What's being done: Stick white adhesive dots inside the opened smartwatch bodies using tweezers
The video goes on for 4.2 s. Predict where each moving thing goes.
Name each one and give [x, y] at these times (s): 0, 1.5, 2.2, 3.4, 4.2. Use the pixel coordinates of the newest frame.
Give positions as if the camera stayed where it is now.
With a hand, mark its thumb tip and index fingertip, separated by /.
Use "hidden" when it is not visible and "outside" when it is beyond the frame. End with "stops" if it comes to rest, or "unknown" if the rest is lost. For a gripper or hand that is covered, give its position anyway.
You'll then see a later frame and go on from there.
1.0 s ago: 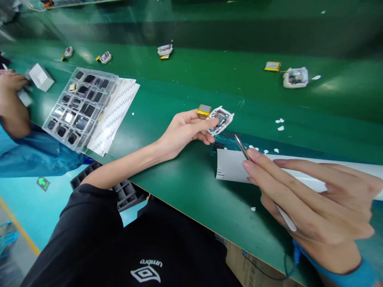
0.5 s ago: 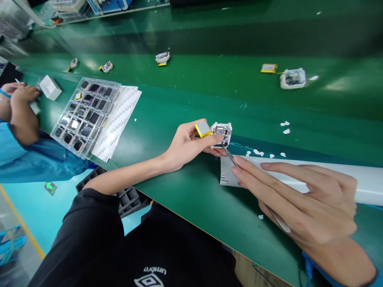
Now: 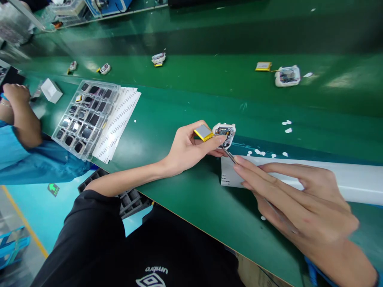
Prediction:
metal tweezers: [232, 157] [238, 162] [349, 233] hidden [286, 191]
opened white smartwatch body with yellow battery: [224, 135] [169, 64] stops
opened white smartwatch body with yellow battery: [159, 58] [151, 56] [238, 121] hidden hidden
left hand: [245, 139]/[211, 141] [151, 53]/[150, 51] [244, 113]/[238, 107] [242, 174]/[261, 166] [248, 178]/[252, 179]
right hand: [247, 177]/[245, 165] [263, 180]/[263, 178] [309, 183]/[337, 178] [253, 178]/[255, 160] [270, 173]/[259, 153]

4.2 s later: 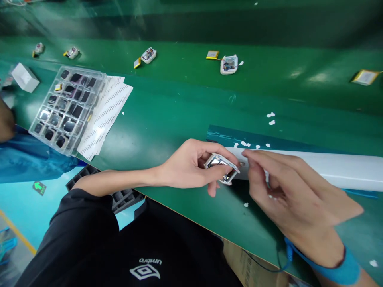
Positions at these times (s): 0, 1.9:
metal tweezers: [267, 179] [346, 190]
opened white smartwatch body with yellow battery: [222, 168] [228, 161]
right hand: [254, 163]/[244, 144] [285, 159]/[249, 159]

